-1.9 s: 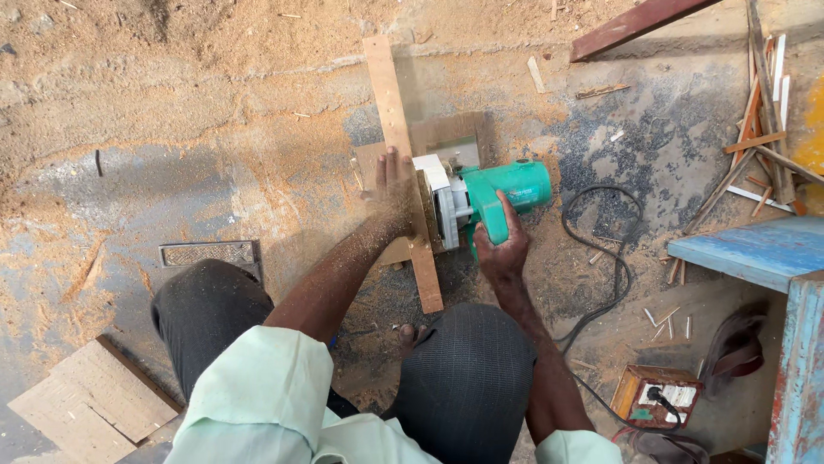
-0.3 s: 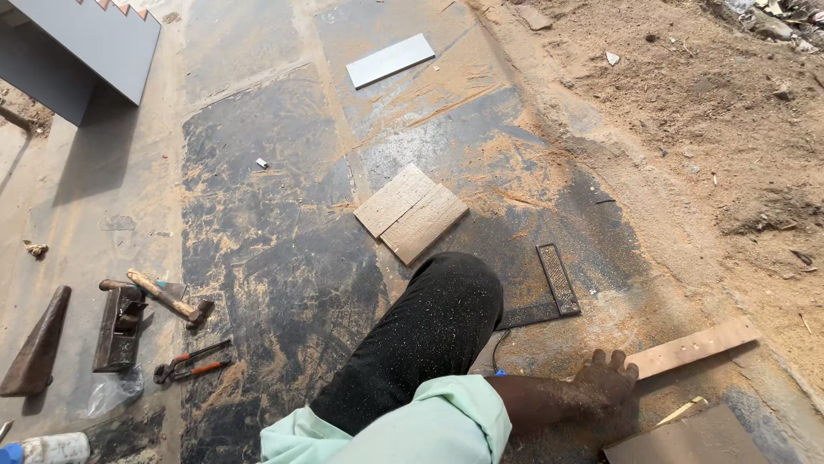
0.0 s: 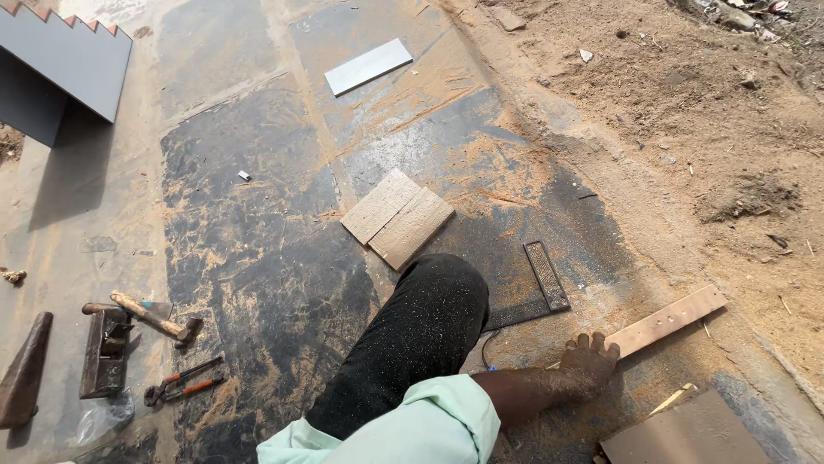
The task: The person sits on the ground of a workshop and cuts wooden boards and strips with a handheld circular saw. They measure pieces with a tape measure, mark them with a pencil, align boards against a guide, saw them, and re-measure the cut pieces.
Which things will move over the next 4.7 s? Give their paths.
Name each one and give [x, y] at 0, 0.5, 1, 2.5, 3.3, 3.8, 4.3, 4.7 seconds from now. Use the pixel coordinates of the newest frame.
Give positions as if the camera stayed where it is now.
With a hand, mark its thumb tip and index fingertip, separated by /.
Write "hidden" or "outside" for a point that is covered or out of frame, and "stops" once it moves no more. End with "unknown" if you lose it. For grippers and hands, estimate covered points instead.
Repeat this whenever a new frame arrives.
long wooden guide strip: [618, 345] [607, 363] [598, 379] stops
brown rectangular board: [682, 434] hidden hidden hidden outside [644, 454] outside outside
short pale wooden stick: hidden hidden hidden [659, 443] hidden hidden [633, 425] [637, 449]

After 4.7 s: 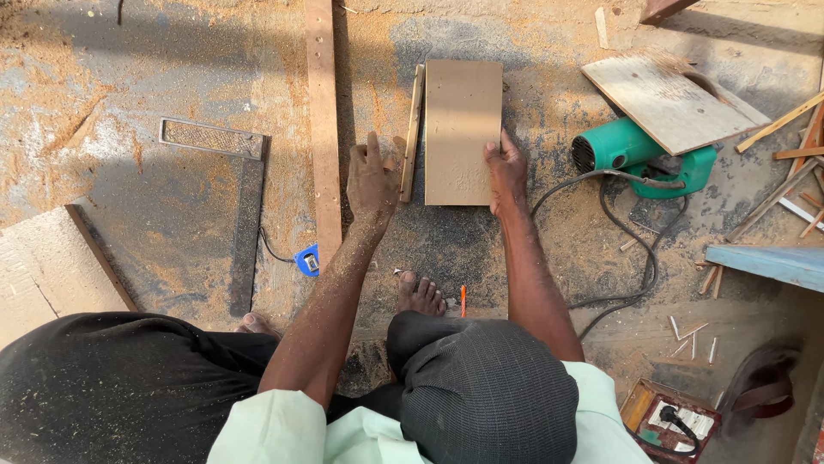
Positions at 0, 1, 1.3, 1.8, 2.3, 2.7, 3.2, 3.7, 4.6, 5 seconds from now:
blue tape measure: [309, 260] [347, 244] [437, 255] [495, 187] [488, 189] [486, 188] [483, 192] [483, 198] stops
orange pencil: [462, 302] [462, 302] [462, 302] [462, 302] [462, 302] [462, 302] [462, 302] [462, 302] [503, 294] [538, 220]
short pale wooden stick: [412, 133] [405, 160] [405, 160] hidden hidden hidden hidden hidden hidden hidden
left hand: [388, 156]/[365, 128] [357, 244]/[342, 238] [417, 227]/[413, 240] [414, 205]/[409, 171] [417, 207]/[407, 177] [426, 214]/[411, 177] [456, 239]/[456, 190] [464, 254]/[464, 197] [468, 261]/[468, 199] [468, 263]/[469, 198]
right hand: [486, 139]/[495, 122] [440, 275]/[452, 253] [430, 255]/[434, 232] [483, 191]/[484, 184] [475, 191]/[476, 181] [477, 189]/[476, 180] [478, 192]/[475, 182] [478, 190]/[476, 185] [478, 323]/[482, 320] [513, 209]/[509, 198]

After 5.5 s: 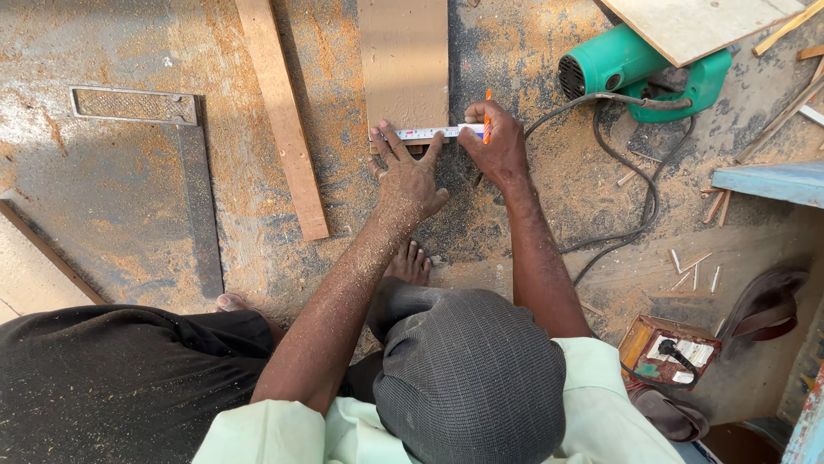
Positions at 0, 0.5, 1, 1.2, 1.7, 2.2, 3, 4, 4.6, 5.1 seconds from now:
orange pencil: [487, 117] [481, 117] [484, 123] [470, 125] [460, 127] [461, 124] [469, 122] [487, 119] [460, 124] [460, 123]
right hand: [463, 132]/[469, 114] [463, 125]/[470, 103] [467, 126]/[464, 119] [456, 131]/[454, 119] [449, 130]/[447, 121] [449, 127]/[448, 118] [448, 132]/[461, 119] [472, 121]/[467, 115] [451, 128]/[449, 118] [452, 127]/[451, 118]

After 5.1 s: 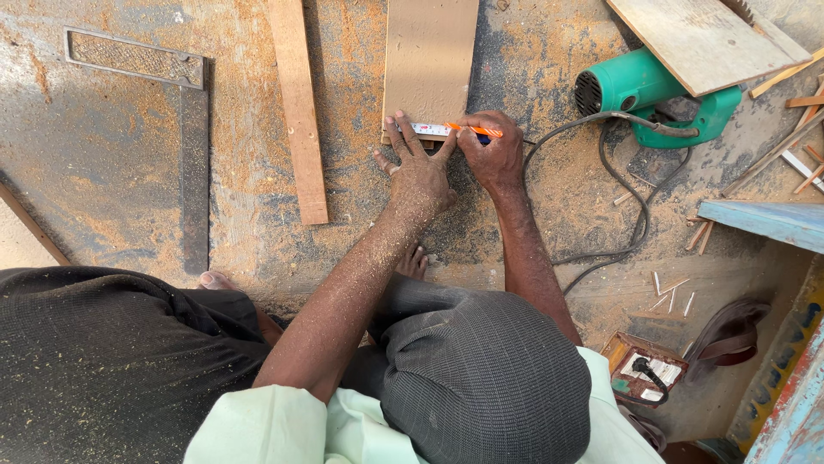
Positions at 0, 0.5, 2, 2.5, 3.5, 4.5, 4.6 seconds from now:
blue tape measure: [482, 138] [482, 137] [515, 21] [492, 0] stops
orange pencil: [475, 129] [475, 127] [537, 14] outside outside outside outside
left hand: [453, 203]/[453, 133] [454, 202]/[455, 132] [470, 106]/[448, 55] [475, 97]/[457, 47] [468, 90]/[469, 19] stops
right hand: [465, 132]/[465, 123] [465, 129]/[465, 119] [511, 22]/[518, 18] outside outside outside outside

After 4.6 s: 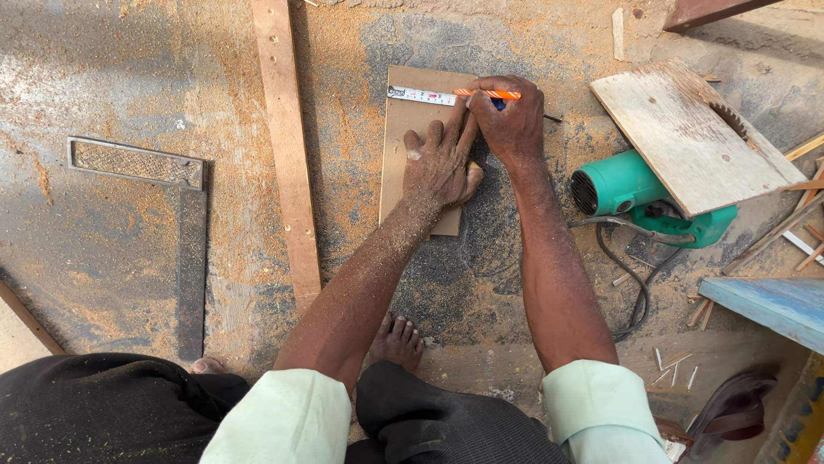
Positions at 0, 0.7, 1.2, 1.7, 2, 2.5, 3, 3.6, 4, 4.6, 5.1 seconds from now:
green circular saw with plywood base: [673, 164] [673, 164] [673, 164] [673, 164] [673, 164] [673, 164] [673, 164] [673, 164] [673, 164] [668, 176] [564, 270]
long wooden guide strip: [287, 147] [287, 147] [293, 150] [433, 179] [451, 185] [451, 180] [450, 176] [446, 173] [444, 170] [448, 132] [443, 149]
blue tape measure: [496, 103] [475, 220] [456, 339] [461, 353] stops
orange pencil: [488, 94] [492, 211] [480, 329] [495, 339] stops
left hand: [469, 168]/[470, 108] [360, 129]/[325, 89] [321, 165]/[284, 147] [431, 181]/[396, 142] [444, 158]/[421, 98] [441, 155]/[419, 101] [438, 156]/[416, 101] [438, 157]/[419, 102] [414, 134]/[420, 106] [425, 149]/[425, 101] [426, 154]/[421, 108]
right hand: [476, 94]/[474, 87] [474, 211]/[475, 191] [465, 318]/[476, 340] [382, 282]/[425, 240] [389, 271]/[435, 227] [383, 268]/[430, 224] [387, 267]/[431, 222] [390, 268]/[430, 223] [394, 271]/[432, 234] [688, 214]/[664, 194] [536, 319]/[572, 276]

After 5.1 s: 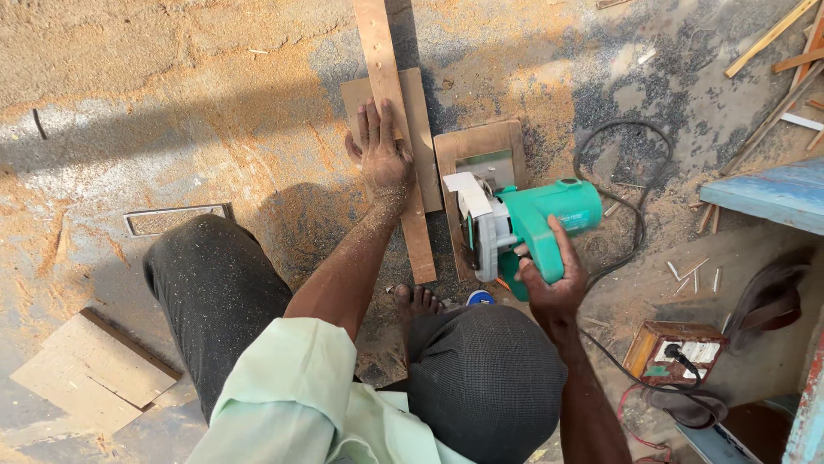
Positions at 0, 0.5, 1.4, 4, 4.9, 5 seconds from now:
green circular saw with plywood base: [515, 217] [489, 234] [484, 188] hidden [627, 168] [627, 168]
long wooden guide strip: [397, 135] [398, 137] [399, 131] [282, 174] stops
thin pale wooden offcut strip: hidden hidden hidden [328, 127] [512, 135] [671, 127]
left hand: [399, 134]/[382, 94] [401, 134]/[384, 95] [413, 132]/[388, 90] [323, 123]/[299, 86] [290, 150]/[295, 134] [299, 157]/[300, 145]
right hand: [525, 258]/[550, 213] [494, 290]/[521, 258] [490, 235]/[510, 196] unknown

